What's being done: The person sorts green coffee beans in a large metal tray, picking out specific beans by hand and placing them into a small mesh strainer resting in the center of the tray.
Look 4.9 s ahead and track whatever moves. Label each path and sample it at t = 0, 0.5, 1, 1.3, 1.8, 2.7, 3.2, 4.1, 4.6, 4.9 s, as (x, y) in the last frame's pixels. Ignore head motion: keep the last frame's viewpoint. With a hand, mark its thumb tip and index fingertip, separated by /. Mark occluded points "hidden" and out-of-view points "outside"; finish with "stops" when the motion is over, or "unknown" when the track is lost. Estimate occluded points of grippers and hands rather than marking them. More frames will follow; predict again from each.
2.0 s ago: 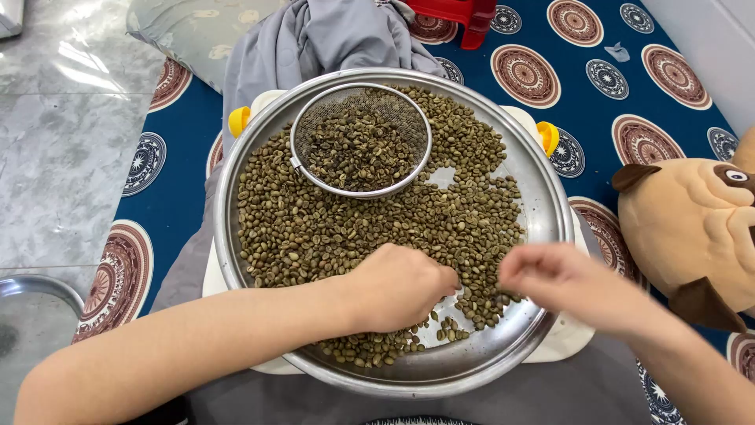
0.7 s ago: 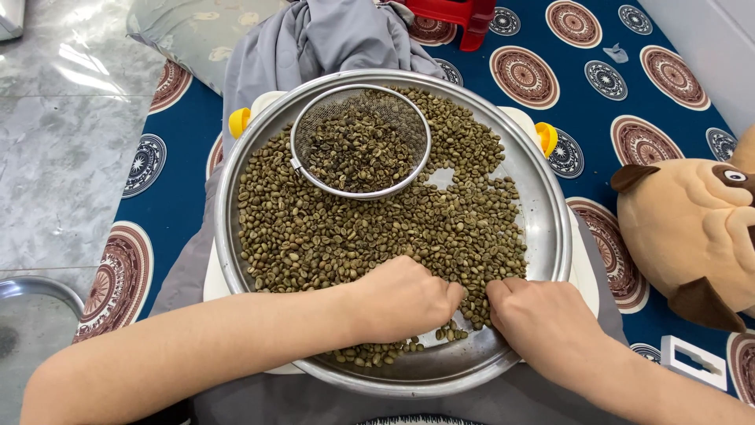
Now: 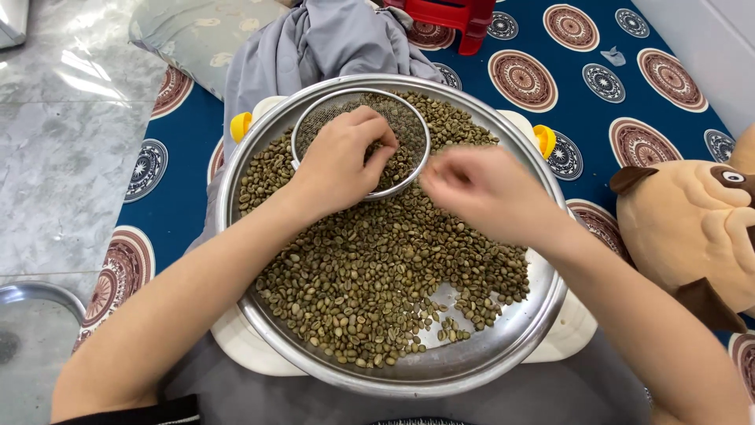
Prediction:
small handful of green coffee beans: (376, 149) (344, 114) (368, 125) hidden hidden hidden hidden hidden hidden hidden
left hand: (390, 150)/(389, 146) (342, 122)/(357, 104) (368, 132)/(374, 121) (426, 198)/(439, 202) (423, 280)/(435, 274) (418, 278)/(439, 263) (419, 310)/(434, 307) (422, 289)/(431, 277) (426, 288)/(433, 274) (459, 274)/(459, 274)
right hand: (423, 180)/(434, 198) (367, 114)/(348, 111) (474, 207)/(463, 206) (505, 280)/(512, 277) (484, 275)/(472, 269) (473, 283)/(481, 280) (495, 279)/(486, 267) (472, 279)/(466, 269) (465, 281)/(467, 271) (481, 262)/(478, 257)

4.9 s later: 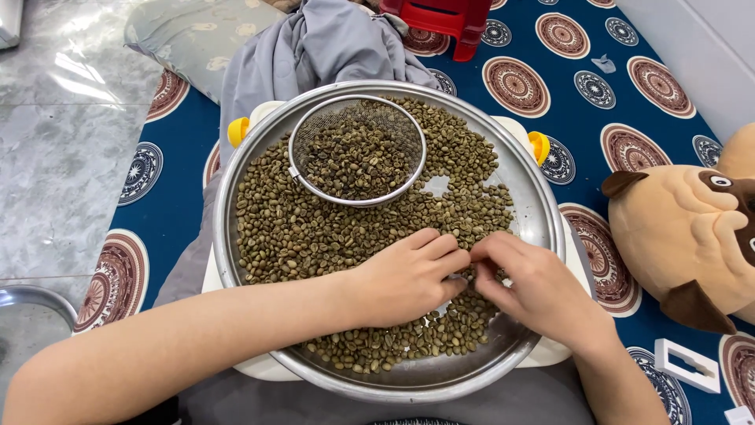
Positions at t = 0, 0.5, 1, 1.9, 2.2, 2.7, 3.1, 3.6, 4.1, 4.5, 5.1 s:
left hand: (454, 281)/(454, 281) (462, 289)/(456, 286) (452, 272)/(449, 272) (328, 156)/(320, 153) (368, 187)/(368, 190) (407, 278)/(412, 267) (423, 285)/(412, 280) (420, 273)/(412, 270) (420, 281)/(411, 277) (419, 277)/(409, 276) (415, 265)/(406, 264)
right hand: (476, 268)/(473, 264) (482, 260)/(478, 261) (490, 253)/(483, 254) (462, 231)/(459, 233) (499, 276)/(519, 275) (489, 256)/(483, 246) (450, 257)/(452, 259) (449, 259)/(452, 260) (437, 225)/(435, 224) (444, 219)/(437, 219) (444, 221)/(439, 217)

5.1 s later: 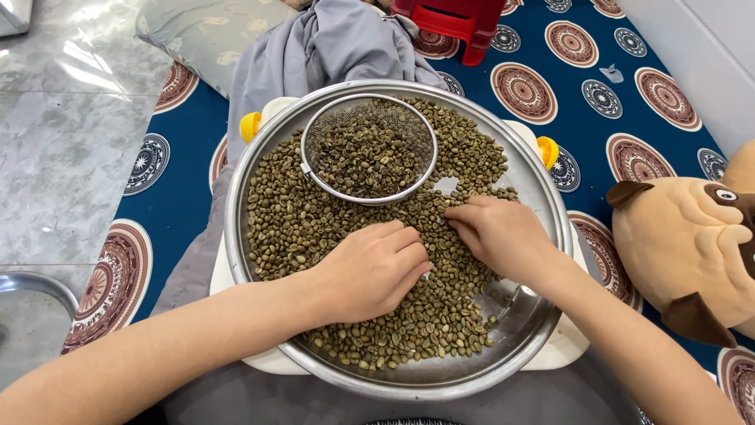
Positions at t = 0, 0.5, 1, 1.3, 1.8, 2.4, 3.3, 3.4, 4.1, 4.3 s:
left hand: (428, 264)/(418, 263) (435, 266)/(420, 260) (433, 278)/(424, 272) (420, 253)/(409, 252) (419, 252)/(415, 248) (414, 249)/(406, 246) stops
right hand: (455, 222)/(450, 218) (477, 213)/(457, 224) (456, 225)/(452, 223) (443, 223)/(434, 220) (451, 221)/(446, 219) (431, 227)/(434, 222) (457, 202)/(447, 205) (475, 191)/(465, 192) (454, 218)/(446, 215) (453, 223)/(455, 224)

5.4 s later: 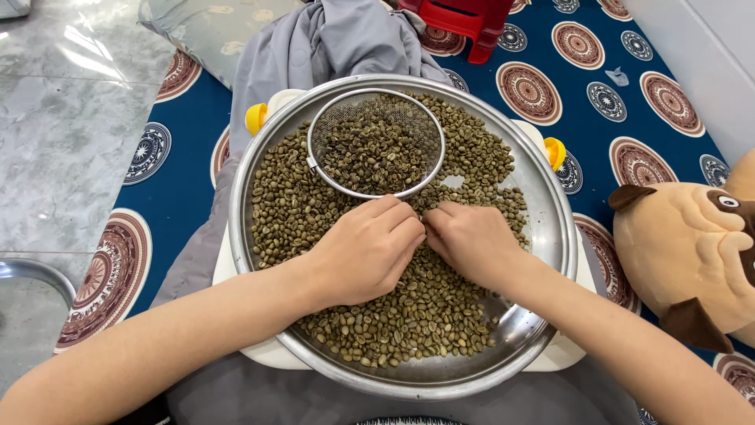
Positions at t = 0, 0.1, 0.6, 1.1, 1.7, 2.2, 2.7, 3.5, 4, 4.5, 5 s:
left hand: (417, 237)/(414, 238) (417, 237)/(413, 237) (400, 246)/(403, 244) (398, 245)/(403, 242) (395, 243)/(405, 242) (396, 240)/(406, 240) (409, 280)/(423, 293) (399, 258)/(412, 267) (402, 259)/(419, 266) (398, 260)/(407, 269) (416, 273)/(412, 267)
right hand: (432, 231)/(434, 227) (429, 225)/(432, 224) (432, 227)/(419, 220) (426, 231)/(429, 229) (433, 221)/(425, 213) (427, 221)/(426, 218) (451, 220)/(438, 232) (467, 228)/(459, 235) (438, 252)/(433, 249) (427, 278)/(425, 273) (459, 257)/(445, 260)

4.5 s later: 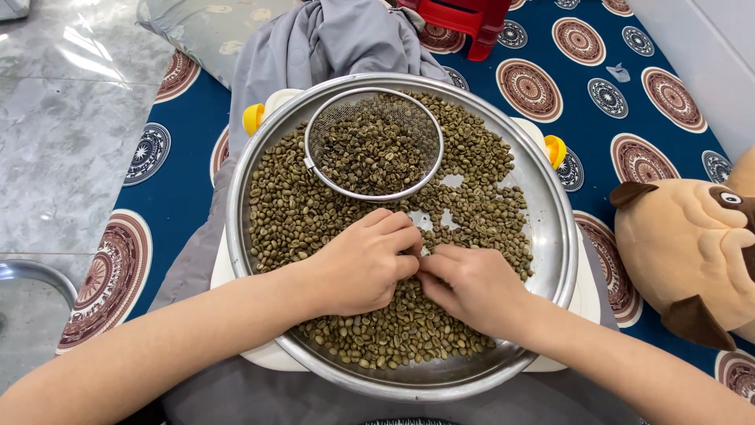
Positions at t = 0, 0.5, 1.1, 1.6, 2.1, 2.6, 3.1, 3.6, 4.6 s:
small handful of green coffee beans: hidden hidden (473, 242) hidden hidden hidden (468, 192) hidden hidden
left hand: (394, 261)/(404, 269) (413, 273)/(409, 267) (379, 178)/(399, 174) (406, 294)/(424, 290) (399, 256)/(410, 261) (394, 274)/(404, 271) (410, 255)/(407, 254) (419, 246)/(418, 238) (438, 246)/(442, 243)
right hand: (424, 278)/(422, 273) (456, 257)/(443, 259) (471, 234)/(452, 235) (434, 264)/(432, 254) (456, 248)/(439, 258) (428, 274)/(435, 267) (460, 170)/(457, 188) (403, 129)/(395, 99) (467, 260)/(458, 257)

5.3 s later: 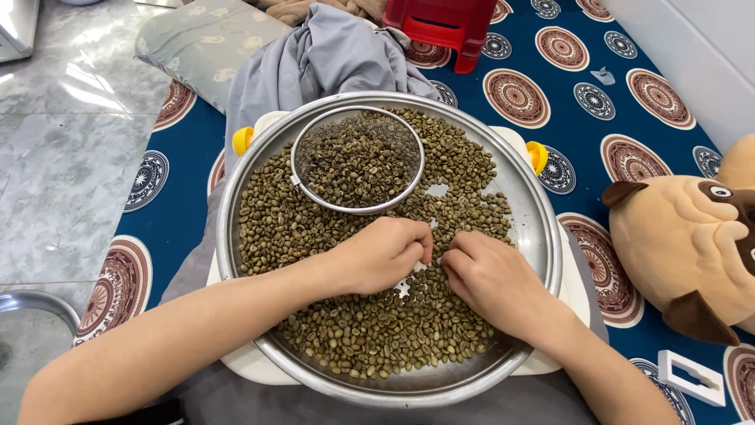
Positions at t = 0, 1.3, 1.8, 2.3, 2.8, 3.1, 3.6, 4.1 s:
left hand: (416, 245)/(426, 262) (425, 240)/(430, 255) (426, 253)/(426, 261) (415, 269)/(416, 265) (428, 237)/(436, 255) (433, 240)/(433, 261) (415, 264)/(423, 264) (438, 213)/(451, 252)
right hand: (448, 268)/(456, 268) (454, 255)/(442, 255) (441, 270)/(435, 269) (434, 279)/(441, 279) (448, 260)/(442, 260) (450, 258)/(441, 253) (454, 252)/(445, 250) (426, 258)/(422, 250)

